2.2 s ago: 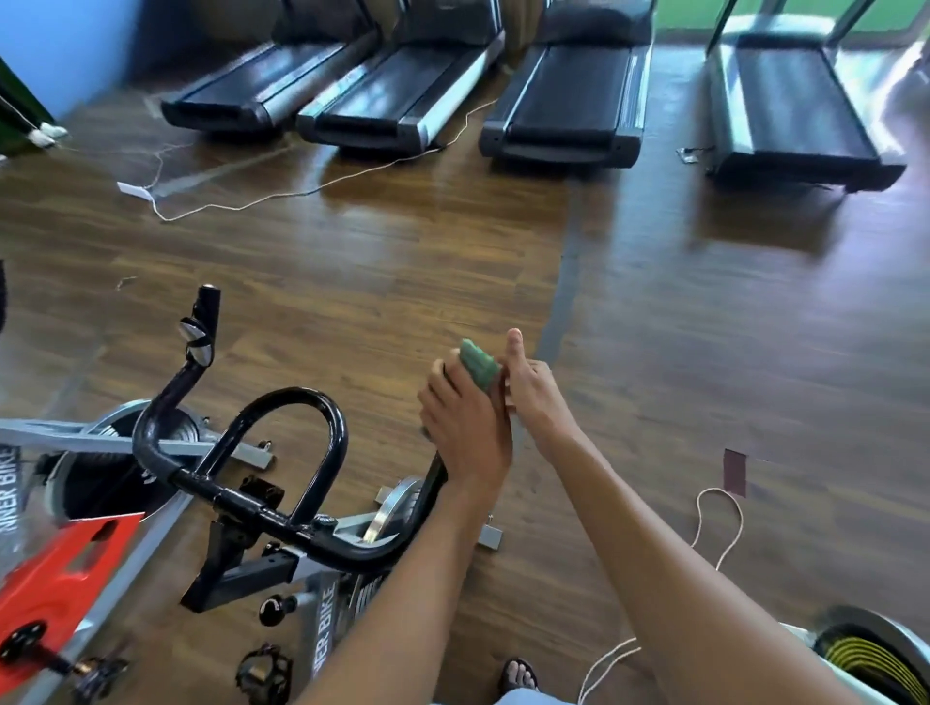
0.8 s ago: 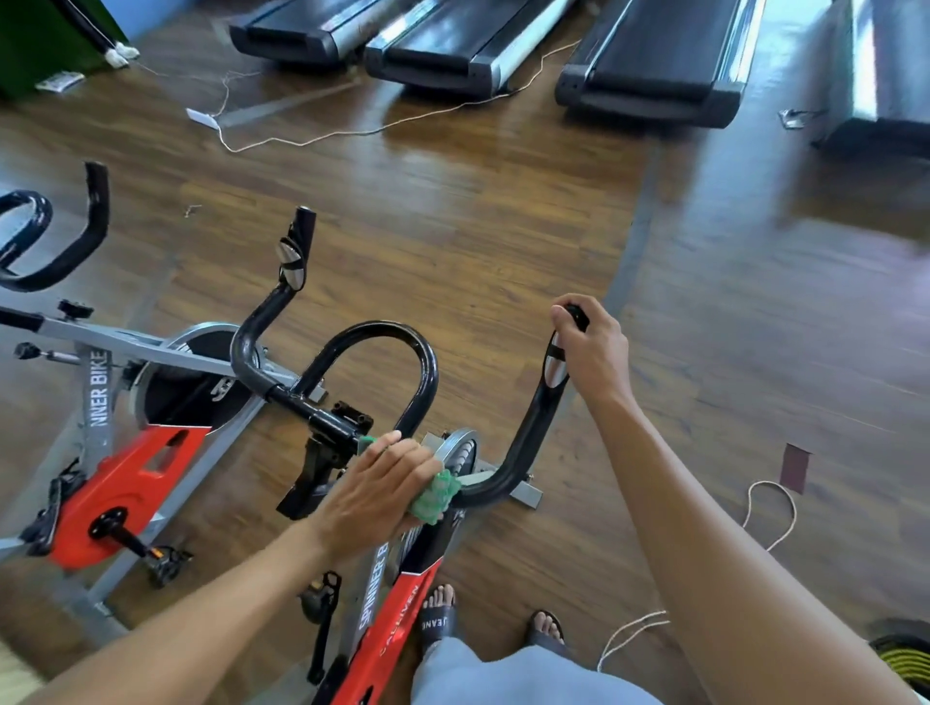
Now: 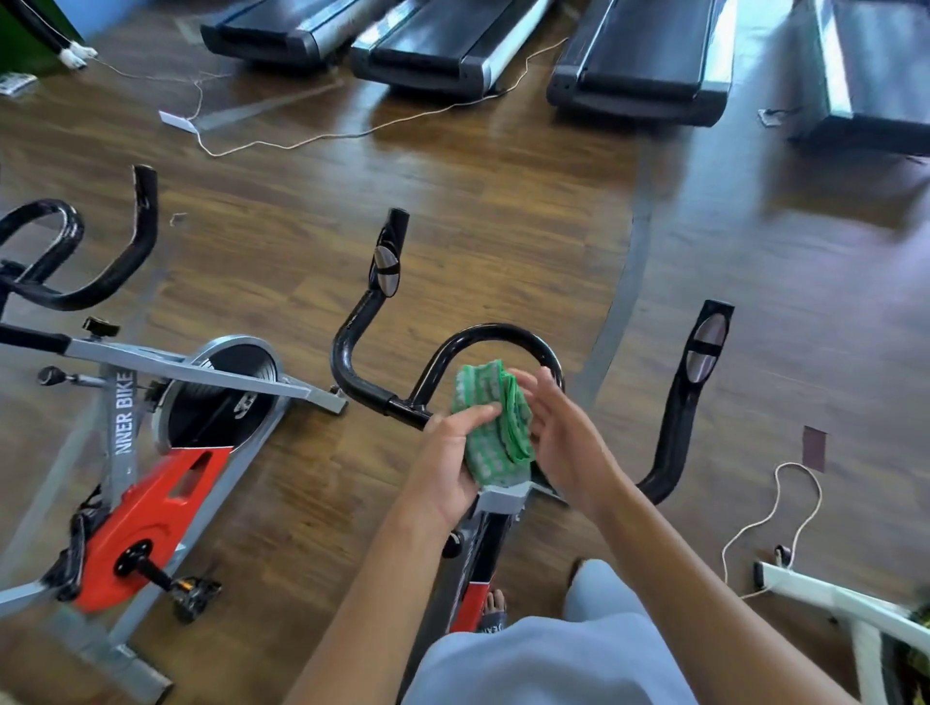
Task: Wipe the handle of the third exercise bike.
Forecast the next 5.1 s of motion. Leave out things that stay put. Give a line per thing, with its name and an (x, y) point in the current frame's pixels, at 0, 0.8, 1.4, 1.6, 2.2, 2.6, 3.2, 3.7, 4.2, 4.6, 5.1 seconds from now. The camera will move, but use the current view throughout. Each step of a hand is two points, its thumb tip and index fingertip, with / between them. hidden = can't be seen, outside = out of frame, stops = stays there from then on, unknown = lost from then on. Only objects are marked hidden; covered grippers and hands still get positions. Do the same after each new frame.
green checkered cloth: (493, 423) (474, 444) (477, 417) (391, 414) (397, 413) (430, 341) (537, 381) (546, 418) (553, 405) (487, 327) (436, 398)
left hand: (503, 408)/(512, 392) (343, 358)/(334, 366) (351, 363)/(341, 363) (351, 362)/(341, 363) (345, 359)/(338, 362) (330, 346)/(331, 358) (332, 348)/(335, 360) (330, 343)/(339, 357) stops
right hand: (541, 371)/(503, 374) (476, 476)/(458, 429) (490, 434)/(465, 388) (395, 433)/(376, 384) (391, 434)/(380, 391) (421, 345)/(426, 335) (536, 365)/(555, 346) (545, 399)/(578, 396) (557, 380)/(567, 387) (485, 294)/(495, 328) (391, 379)/(416, 393)

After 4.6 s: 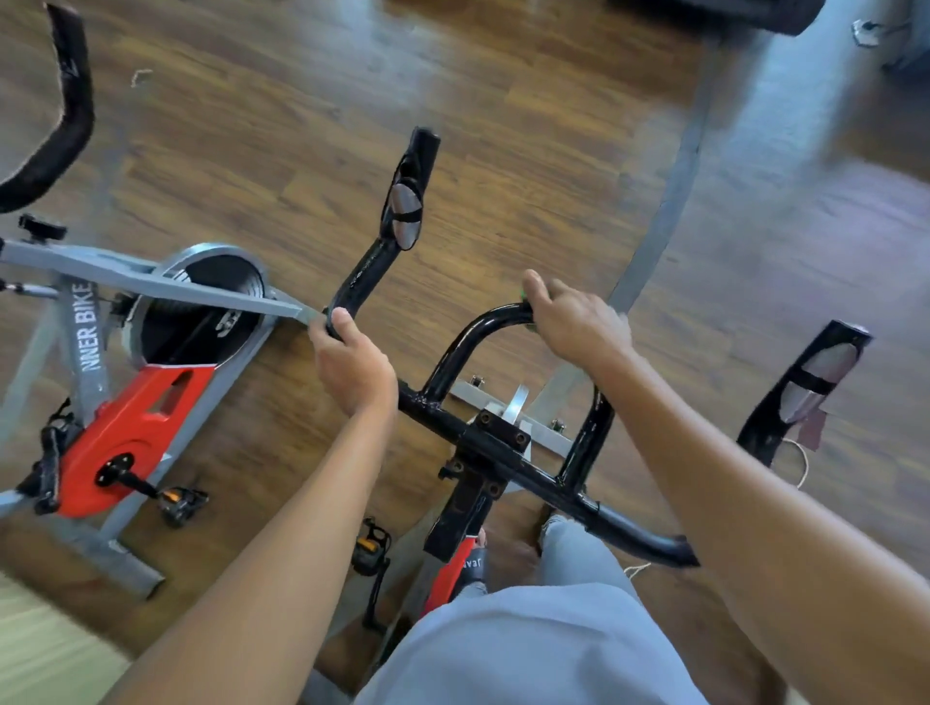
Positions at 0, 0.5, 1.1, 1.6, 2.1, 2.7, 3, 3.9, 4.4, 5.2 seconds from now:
green checkered cloth: (529, 308) (457, 392) (529, 325) (579, 426) (659, 417) (540, 468) (514, 431) (545, 302) (589, 413) (472, 372)
right hand: (534, 268)/(536, 308) (403, 363)/(432, 382) (505, 302)/(507, 337) (593, 397)/(567, 396) (641, 414)/(660, 381) (548, 512)/(524, 441) (512, 458)/(512, 393) (543, 299)/(559, 319) (627, 374)/(572, 394) (425, 351)/(452, 365)

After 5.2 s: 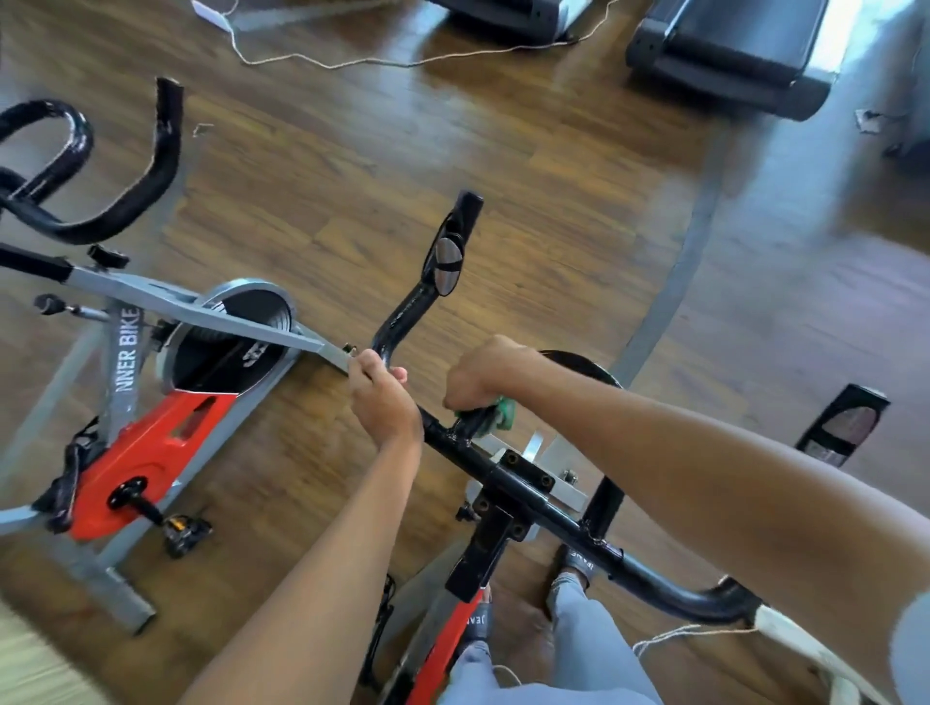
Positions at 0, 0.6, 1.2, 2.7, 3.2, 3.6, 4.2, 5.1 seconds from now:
green checkered cloth: (498, 413) (460, 329) (362, 419) (376, 382) (378, 382) (410, 305) (459, 186) (439, 265)
silver and black oval pulse sensor: (448, 263) (448, 263) (448, 263) (444, 262) (464, 258) (472, 251) stops
left hand: (363, 358)/(391, 361) (379, 326)/(372, 325) (288, 400)/(359, 372) (352, 306)/(386, 359) (350, 316)/(384, 358) (432, 227)/(434, 294) (476, 180)/(466, 199) (464, 272)/(421, 252)
right hand: (455, 390)/(479, 404) (437, 314)/(431, 320) (389, 367)/(389, 382) (439, 190)/(439, 195) (483, 303)/(453, 260) (500, 312)/(521, 351) stops

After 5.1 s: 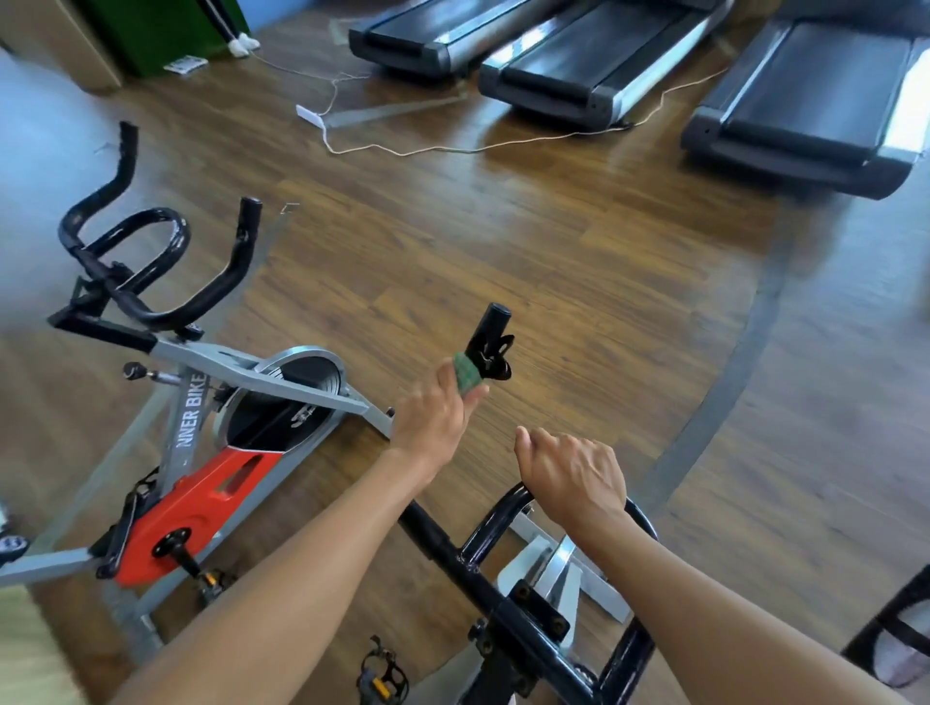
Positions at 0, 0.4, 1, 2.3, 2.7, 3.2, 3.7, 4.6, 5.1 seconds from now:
green checkered cloth: (465, 372) (395, 449) (396, 495) (506, 472) (520, 447) (580, 425) (513, 362) (407, 479) (446, 434)
silver and black oval pulse sensor: (497, 358) (497, 358) (497, 358) (497, 358) (497, 358) (496, 373) (453, 345) (456, 364) (463, 373)
left hand: (488, 383)/(449, 356) (418, 451)/(366, 466) (416, 481)/(385, 517) (478, 427)/(503, 423) (535, 437)/(527, 428) (483, 363)/(482, 357) (489, 310)/(494, 324) (473, 328)/(489, 322) (472, 328)/(482, 318)
right hand: (526, 429)/(546, 470) (530, 431)/(546, 476) (537, 446)/(535, 468) (492, 470)/(494, 453) (520, 420)/(501, 419) (563, 397)/(573, 386) (538, 324)/(529, 329) (394, 484)/(413, 507) (432, 424)/(435, 437)

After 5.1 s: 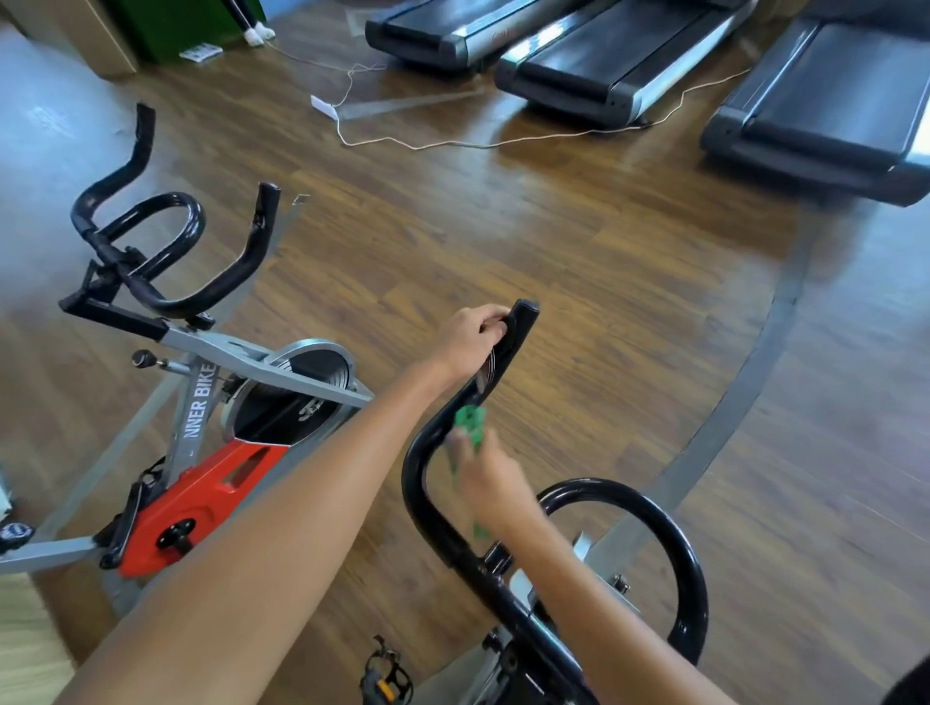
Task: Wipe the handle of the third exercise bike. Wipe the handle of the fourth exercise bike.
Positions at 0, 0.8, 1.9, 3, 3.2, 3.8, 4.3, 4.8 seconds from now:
green checkered cloth: (469, 433) (519, 363) (492, 445) outside outside outside outside outside
silver and black oval pulse sensor: (487, 371) hidden (515, 371) hidden hidden hidden hidden hidden
left hand: (498, 324)/(508, 314) (522, 306)/(520, 290) (514, 304)/(523, 295) outside outside outside outside outside/(913, 166)
right hand: (457, 422)/(457, 436) (522, 319)/(495, 326) (508, 394)/(473, 427) outside outside outside outside outside

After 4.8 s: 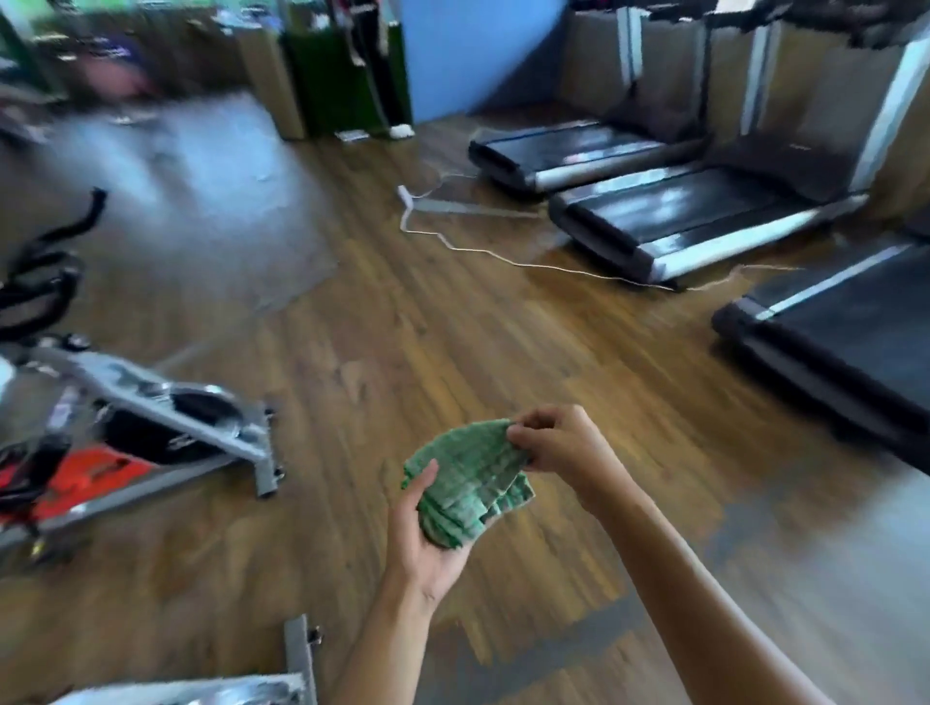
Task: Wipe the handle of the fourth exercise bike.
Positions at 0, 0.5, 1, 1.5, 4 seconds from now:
green checkered cloth: (468, 481) (333, 443) (203, 395) (15, 480) outside
left hand: (445, 464)/(471, 452) (318, 430)/(326, 419) (183, 401)/(195, 390) outside outside
right hand: (511, 435)/(511, 437) (380, 419)/(383, 420) (197, 360)/(185, 376) outside outside

